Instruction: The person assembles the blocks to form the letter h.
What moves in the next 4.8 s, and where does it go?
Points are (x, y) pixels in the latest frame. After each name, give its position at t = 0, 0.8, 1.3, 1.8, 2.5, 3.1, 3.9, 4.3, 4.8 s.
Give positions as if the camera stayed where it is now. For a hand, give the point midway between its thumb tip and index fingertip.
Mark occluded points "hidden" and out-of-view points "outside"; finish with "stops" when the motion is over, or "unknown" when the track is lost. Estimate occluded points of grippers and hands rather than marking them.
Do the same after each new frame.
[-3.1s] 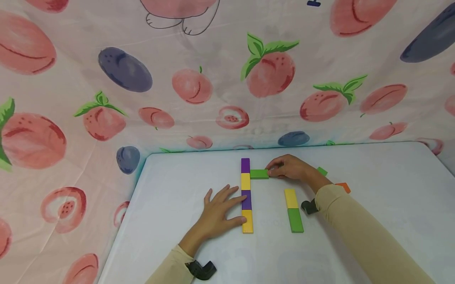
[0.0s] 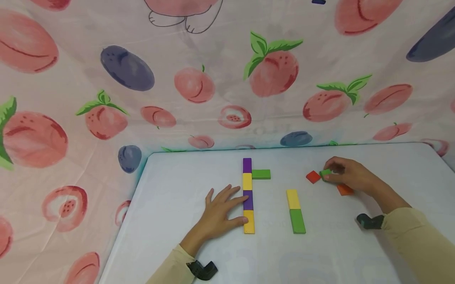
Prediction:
small green square block: (325, 173) (310, 167) (288, 170) (279, 174) (278, 175) stops
right hand: (323, 175) (305, 166) (288, 169) (280, 172) stops

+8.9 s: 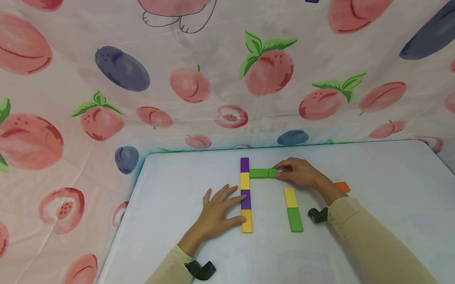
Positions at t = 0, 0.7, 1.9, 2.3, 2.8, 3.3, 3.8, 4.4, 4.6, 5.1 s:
red square block: hidden hidden hidden hidden (313, 176) (313, 173) (311, 174) (295, 173) (290, 173) (286, 173)
right hand: (276, 172) (276, 172) (276, 171) (282, 167) (307, 165) (312, 172) (309, 174) (295, 171) (292, 171) (288, 171)

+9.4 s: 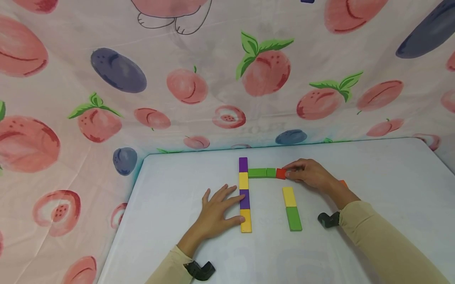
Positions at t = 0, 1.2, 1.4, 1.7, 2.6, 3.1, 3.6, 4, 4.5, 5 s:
orange square block: (343, 183) (343, 183) (343, 183) (343, 183) (338, 187) (329, 183) (302, 180) (290, 182) (286, 182) (285, 183)
right hand: (285, 172) (287, 171) (292, 170) (313, 167) (336, 185) (327, 182) (303, 178) (293, 178) (288, 180) (287, 179)

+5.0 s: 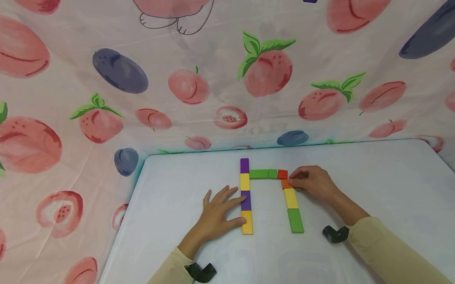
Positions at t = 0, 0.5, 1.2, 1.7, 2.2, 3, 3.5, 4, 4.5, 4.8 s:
right hand: (289, 180) (288, 173) (284, 171) (277, 172) (277, 172) (282, 172) (283, 172) (282, 170) (278, 168) (285, 170)

